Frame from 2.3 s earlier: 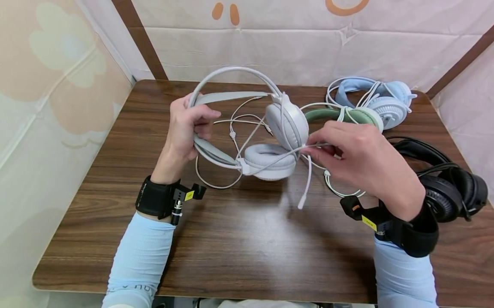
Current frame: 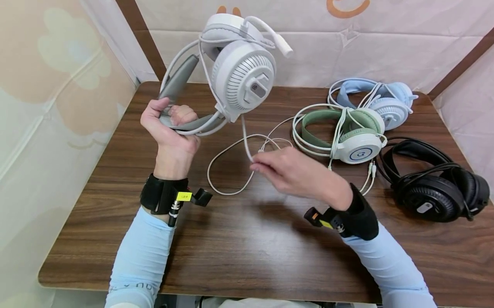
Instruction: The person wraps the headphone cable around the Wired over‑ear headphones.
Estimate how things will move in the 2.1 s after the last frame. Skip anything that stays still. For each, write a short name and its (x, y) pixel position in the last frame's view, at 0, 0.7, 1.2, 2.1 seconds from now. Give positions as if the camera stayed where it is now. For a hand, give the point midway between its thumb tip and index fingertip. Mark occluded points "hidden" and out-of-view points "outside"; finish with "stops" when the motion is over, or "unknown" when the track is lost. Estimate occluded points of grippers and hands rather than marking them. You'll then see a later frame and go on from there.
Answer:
white wired over-ear headphones: (222, 77) (226, 92) (226, 99) (259, 146)
left hand: (157, 109) (169, 109) (179, 101) (204, 131)
right hand: (246, 170) (248, 185) (284, 176) (300, 120)

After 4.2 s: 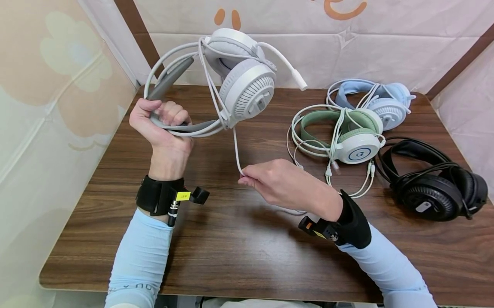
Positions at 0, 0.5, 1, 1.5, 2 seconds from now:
white wired over-ear headphones: (218, 86) (211, 88) (214, 93) (221, 105) (246, 129)
left hand: (147, 111) (148, 111) (155, 109) (164, 110) (188, 121)
right hand: (237, 186) (232, 199) (251, 185) (289, 152) (298, 130)

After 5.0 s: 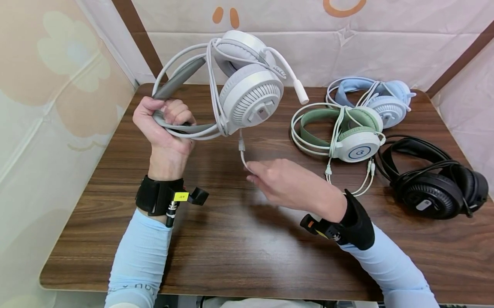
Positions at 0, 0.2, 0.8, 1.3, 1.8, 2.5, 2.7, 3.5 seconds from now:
white wired over-ear headphones: (224, 87) (221, 89) (222, 97) (238, 113) (254, 130) (258, 133) (260, 127) (258, 162)
left hand: (151, 110) (149, 109) (163, 113) (188, 114) (210, 121) (202, 127) (198, 126) (208, 152)
right hand: (243, 179) (239, 188) (250, 188) (260, 172) (270, 158) (271, 135) (273, 126) (268, 145)

